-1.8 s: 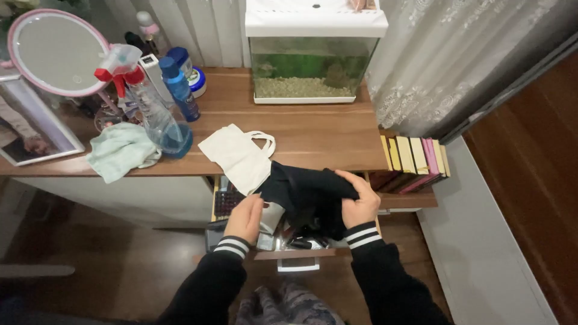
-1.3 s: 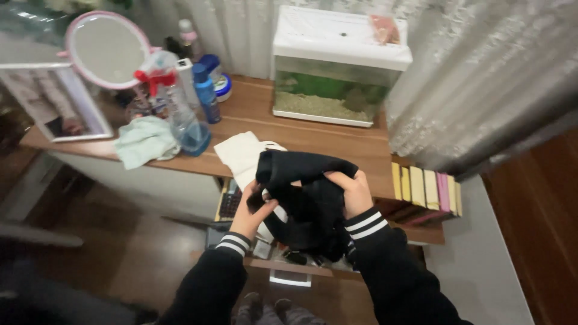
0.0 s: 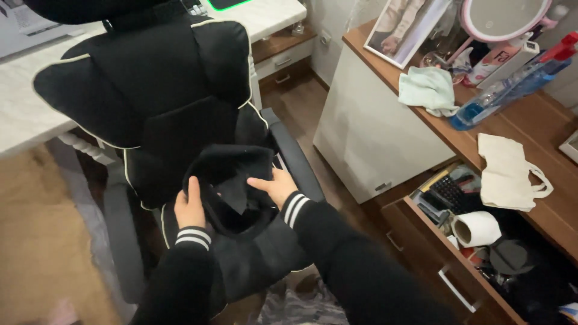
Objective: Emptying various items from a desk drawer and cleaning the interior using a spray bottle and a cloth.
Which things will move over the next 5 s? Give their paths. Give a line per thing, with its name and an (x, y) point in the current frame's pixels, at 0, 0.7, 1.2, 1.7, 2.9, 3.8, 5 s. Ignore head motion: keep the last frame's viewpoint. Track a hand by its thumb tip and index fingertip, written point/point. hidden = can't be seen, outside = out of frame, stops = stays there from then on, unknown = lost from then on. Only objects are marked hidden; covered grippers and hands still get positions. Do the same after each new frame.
black fabric garment: (231, 190) (221, 184) (218, 184) hidden hidden hidden hidden
cream cloth tote bag: (508, 172) (508, 172) (508, 172) (502, 169) outside (562, 34) (566, 51)
toilet paper roll: (476, 229) (476, 229) (476, 229) (476, 229) (476, 229) (476, 229) (508, 210)
left hand: (199, 173)/(194, 185) (198, 180)/(182, 185) (306, 168)/(308, 160) (428, 171)/(430, 167) (443, 155)/(443, 153) (574, 43)/(564, 17) (519, 229)/(502, 201)
right hand: (241, 180)/(251, 171) (242, 187)/(262, 174) (358, 177)/(360, 172) (502, 188)/(512, 224) outside outside (516, 211)/(524, 204)

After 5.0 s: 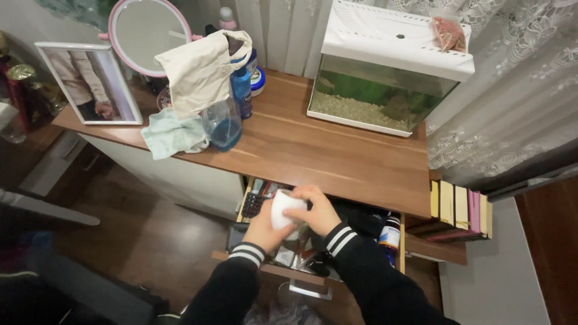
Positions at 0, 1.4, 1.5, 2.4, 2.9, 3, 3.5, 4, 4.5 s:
toilet paper roll: (286, 209) (339, 155) stops
black brace with blue lettering: hidden (349, 251) (350, 254) (329, 221) (292, 229) (286, 230) (277, 236) (267, 246) (246, 251)
black strapped brace: hidden (347, 215) (347, 215) (347, 215) (347, 215) (347, 215) (343, 226) (363, 245) (320, 210)
left hand: (297, 226)/(280, 203) (316, 244)/(315, 232) (316, 245)/(315, 233) (325, 203)/(300, 190) (303, 205)/(294, 201) (293, 206)/(290, 203) (279, 214)/(278, 212) (269, 223)/(270, 220) (251, 235)/(243, 225)
right hand: (286, 212)/(292, 198) (341, 262)/(361, 238) (350, 254)/(362, 239) (343, 232)/(345, 217) (352, 228)/(356, 216) (346, 233)/(356, 213) (347, 234)/(362, 208) (373, 258)/(380, 236) (321, 239)/(334, 227)

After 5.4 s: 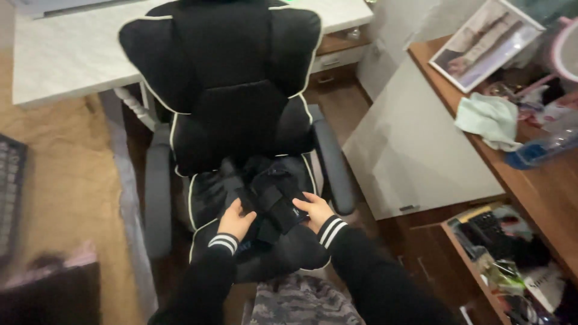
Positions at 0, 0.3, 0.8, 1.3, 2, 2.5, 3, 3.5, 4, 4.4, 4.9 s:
black strapped brace: (278, 200) (283, 186) stops
orange and black hand tool: hidden hidden hidden hidden outside outside (533, 319) (536, 315) outside outside (555, 269)
left hand: (259, 210)/(246, 197) (239, 204)/(220, 188) (292, 200)/(292, 185) (474, 257)/(487, 251) (517, 283)/(523, 279) outside/(556, 287) (544, 272)/(512, 258) (542, 265)/(510, 247) (532, 256)/(502, 241) (530, 254)/(499, 238) (497, 233)/(470, 222)
right hand: (291, 198)/(301, 193) (293, 189)/(309, 188) (335, 187)/(332, 182) (527, 273)/(527, 265) outside (553, 299)/(551, 292) (503, 320)/(528, 309) (504, 317)/(520, 291) (534, 316)/(546, 299) (568, 306)/(573, 291) (535, 256)/(536, 238)

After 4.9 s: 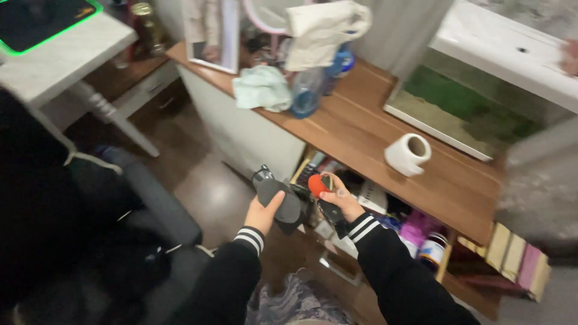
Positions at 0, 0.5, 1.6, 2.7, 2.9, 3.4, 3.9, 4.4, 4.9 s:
dark grey pads with glasses: (279, 200) (127, 275) (62, 292) hidden hidden hidden hidden hidden hidden
orange and black hand tool: (326, 199) (167, 249) (91, 244) (96, 240) stops
clear plastic packet with blue header: (341, 242) (341, 242) (341, 242) (341, 242) (341, 242) (341, 242) (380, 243) (384, 209) (352, 167)
left hand: (286, 190)/(275, 188) (150, 260)/(152, 255) (77, 285)/(60, 297) (196, 188)/(200, 175) (268, 178)/(274, 166) (324, 207)/(328, 203) (327, 207)/(330, 206) (369, 218)/(362, 207) (347, 175)/(327, 170)
right hand: (318, 193)/(321, 174) (157, 255)/(161, 227) (88, 260)/(92, 231) (209, 177)/(217, 155) (301, 182)/(308, 165) (366, 245)/(380, 218) (378, 237)/(382, 225) (390, 193)/(399, 187) (403, 162)/(428, 132)

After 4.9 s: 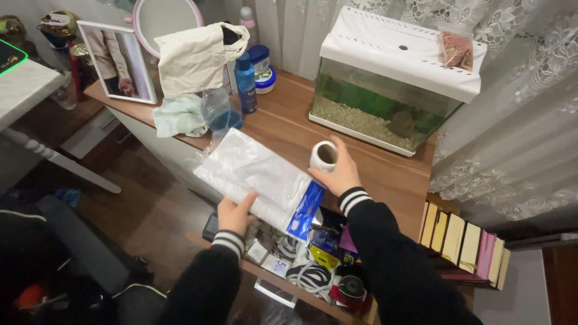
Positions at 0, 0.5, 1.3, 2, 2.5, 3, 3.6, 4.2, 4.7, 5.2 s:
toilet paper roll: (323, 156) (367, 153) stops
clear plastic packet with blue header: (260, 182) (293, 144) stops
black plastic phone holder: (211, 227) (218, 227) (227, 228) (243, 169) (274, 125) stops
small pale grey square box: (257, 252) (257, 252) (257, 240) (271, 219) (318, 158) (313, 160) hidden hidden hidden hidden
black perforated bit holder: (245, 200) (245, 200) (245, 200) (245, 200) (245, 200) (248, 200) (322, 151) stops
beige patterned wallet: hidden hidden (236, 227) (236, 227) (236, 227) (236, 227) (245, 238) (271, 167) (310, 132) (310, 132)
left hand: (257, 191)/(243, 188) (281, 149)/(276, 151) (227, 228)/(232, 210) (237, 158)/(234, 157) (264, 124)/(256, 121) (227, 185)/(235, 183) (239, 247)/(253, 218) (270, 149)/(264, 150) (265, 165)/(270, 161) (258, 214)/(260, 212)
right hand: (309, 171)/(332, 136) (359, 156)/(377, 133) (247, 239)/(264, 227) (258, 215)/(262, 211) (303, 153)/(323, 144) (248, 212)/(253, 185) (327, 154)/(334, 150) (261, 164)/(263, 169) (298, 157)/(324, 156) (260, 243)/(267, 237)

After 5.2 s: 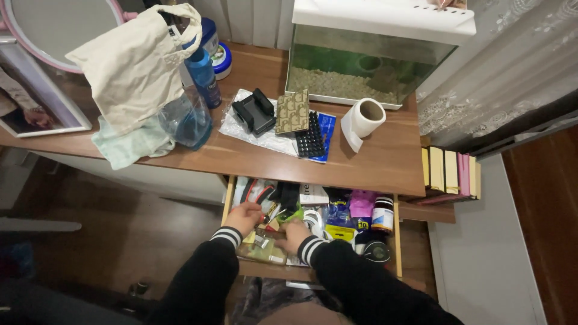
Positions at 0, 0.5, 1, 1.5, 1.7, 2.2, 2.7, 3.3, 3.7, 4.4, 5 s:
translucent phone case with yellow note: (264, 248) (263, 250) (249, 249) (289, 231) (343, 199) (396, 149) stops
black ball with white lines: (377, 252) (377, 252) (377, 252) (377, 252) (377, 252) (377, 252) (384, 213) (395, 161) (402, 156) stops
dark pill bottle with white cap: (383, 214) (383, 214) (383, 214) (383, 214) (383, 214) (383, 214) (383, 214) hidden hidden (372, 216) (357, 139)
left hand: (262, 214)/(262, 210) (241, 233)/(255, 222) (230, 237)/(240, 224) (263, 205)/(262, 205) (331, 203)/(326, 199) (382, 171)/(376, 153) (348, 194)/(361, 193) (363, 184)/(369, 177) (355, 184)/(363, 173) (343, 188)/(352, 180) (327, 187)/(336, 179)
right hand: (275, 242)/(278, 232) (277, 245)/(276, 238) (238, 235)/(249, 232) (283, 216)/(287, 207) (340, 186)/(350, 181) (397, 145)/(405, 139) (358, 242)/(371, 223) (385, 169)/(399, 148) (407, 173)/(412, 170) (368, 228)/(387, 214) (359, 155)/(373, 140)

